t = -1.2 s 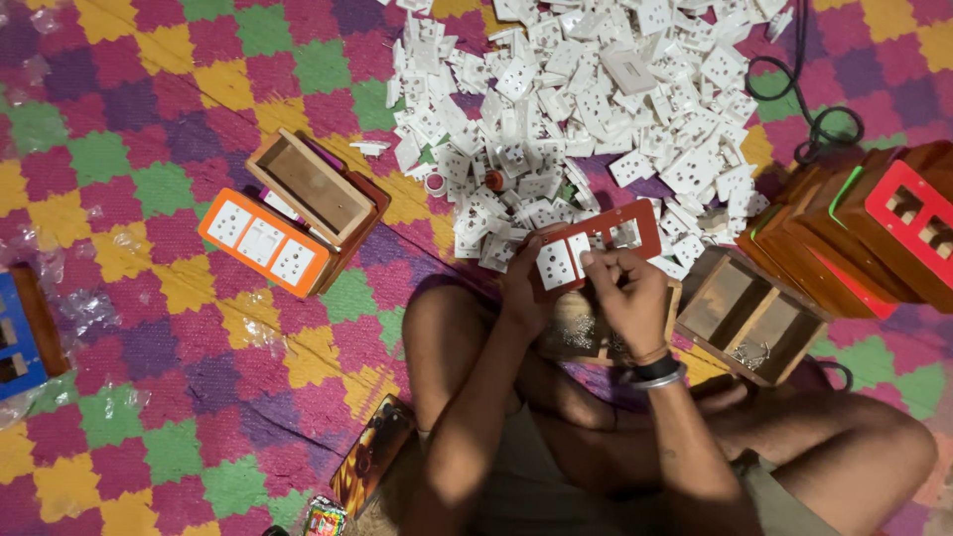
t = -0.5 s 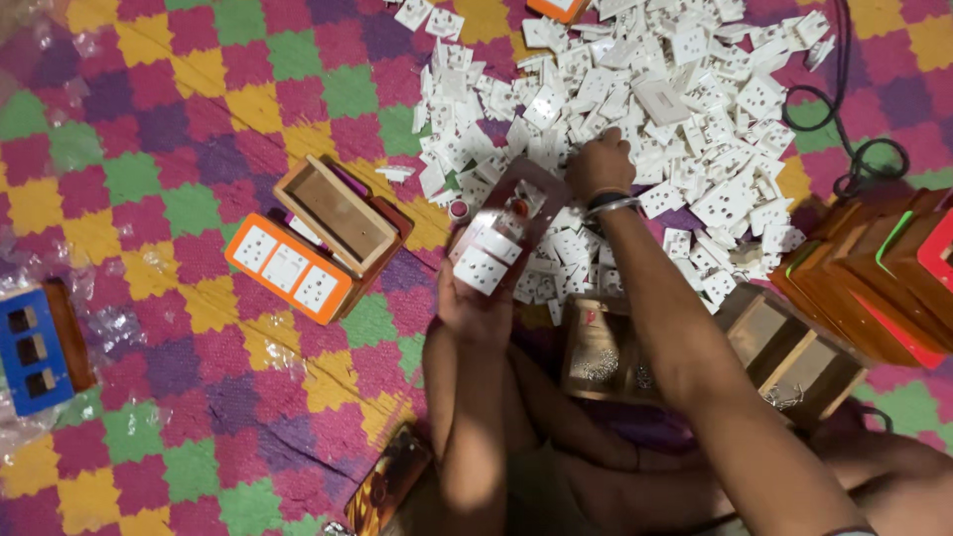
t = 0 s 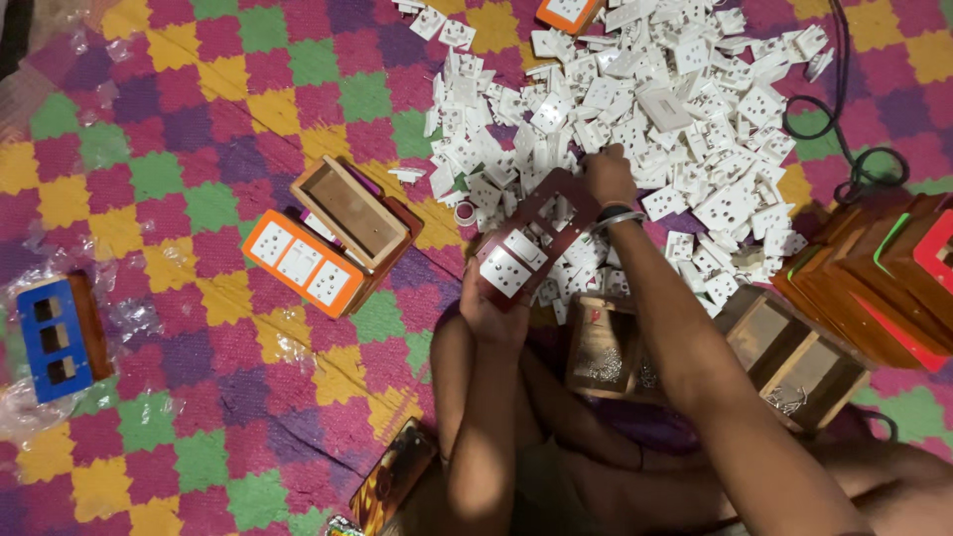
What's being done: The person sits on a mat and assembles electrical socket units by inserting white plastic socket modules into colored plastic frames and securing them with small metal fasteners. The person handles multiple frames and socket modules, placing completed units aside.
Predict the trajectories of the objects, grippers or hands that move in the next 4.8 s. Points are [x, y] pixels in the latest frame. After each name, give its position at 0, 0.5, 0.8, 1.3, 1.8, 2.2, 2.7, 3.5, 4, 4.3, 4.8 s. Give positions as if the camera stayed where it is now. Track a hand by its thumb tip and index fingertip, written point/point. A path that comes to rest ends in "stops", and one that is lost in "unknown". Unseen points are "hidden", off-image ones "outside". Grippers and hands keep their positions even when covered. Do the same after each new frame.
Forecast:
maroon faceplate with white socket: [533, 238] [589, 257] [674, 328] [662, 333] [651, 357] [626, 331] [630, 341] [639, 348] [639, 347] [629, 337] [624, 335]
white switch module: hidden [675, 287] [694, 331] [673, 333] [668, 365] [633, 329] [637, 341] [644, 347] [649, 348] [636, 336] [631, 335]
left hand: [467, 260]/[493, 232] [523, 262]/[551, 245] [604, 303]/[633, 296] [609, 317]/[626, 303] [656, 397]/[646, 320] [636, 353]/[607, 303] [628, 370]/[618, 305] [640, 373]/[627, 313] [644, 372]/[628, 308] [645, 359]/[607, 297] [645, 358]/[607, 302]
right hand: [570, 172]/[582, 166] [659, 287]/[688, 286] [681, 340]/[710, 331] [728, 342]/[744, 335] [708, 352]/[697, 345] [642, 361]/[645, 355] [659, 369]/[656, 367] [651, 362]/[657, 363] [659, 356]/[656, 371] [640, 370]/[648, 369] [657, 365]/[659, 368]

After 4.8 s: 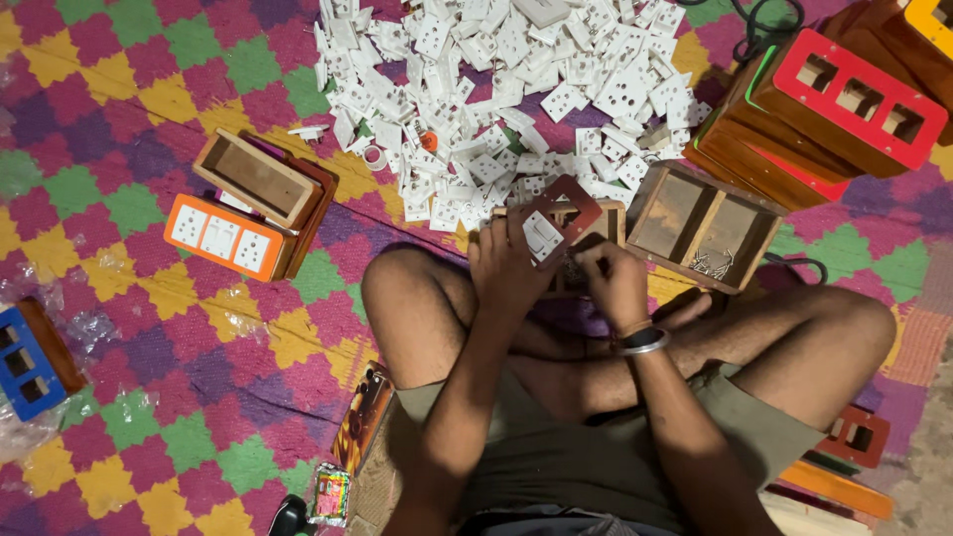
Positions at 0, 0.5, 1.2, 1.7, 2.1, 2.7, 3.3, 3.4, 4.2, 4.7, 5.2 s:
maroon faceplate with white socket: [541, 232] [552, 238] [555, 237] [547, 231] [538, 232] [556, 240] [570, 255] [572, 255] [565, 239] [543, 233] [550, 238]
white switch module: [546, 231] [558, 235] [560, 235] [553, 231] [544, 230] [561, 239] [576, 254] [578, 254] [571, 238] [549, 231] [556, 237]
left hand: [565, 250]/[516, 204] [546, 268]/[525, 210] [547, 262]/[527, 210] [557, 252]/[518, 208] [555, 247]/[511, 204] [566, 265]/[537, 208] [561, 289]/[562, 221] [561, 287]/[564, 222] [566, 270]/[545, 215] [557, 254]/[519, 204] [559, 263]/[528, 205]
right hand: [583, 256]/[586, 259] [567, 265]/[560, 263] [564, 261]/[561, 262] [572, 252]/[572, 264] [573, 264]/[573, 258] [600, 251]/[595, 241] [590, 242]/[588, 234] [590, 244]/[588, 236] [607, 236]/[611, 230] [583, 267]/[576, 261] [600, 263]/[590, 250]

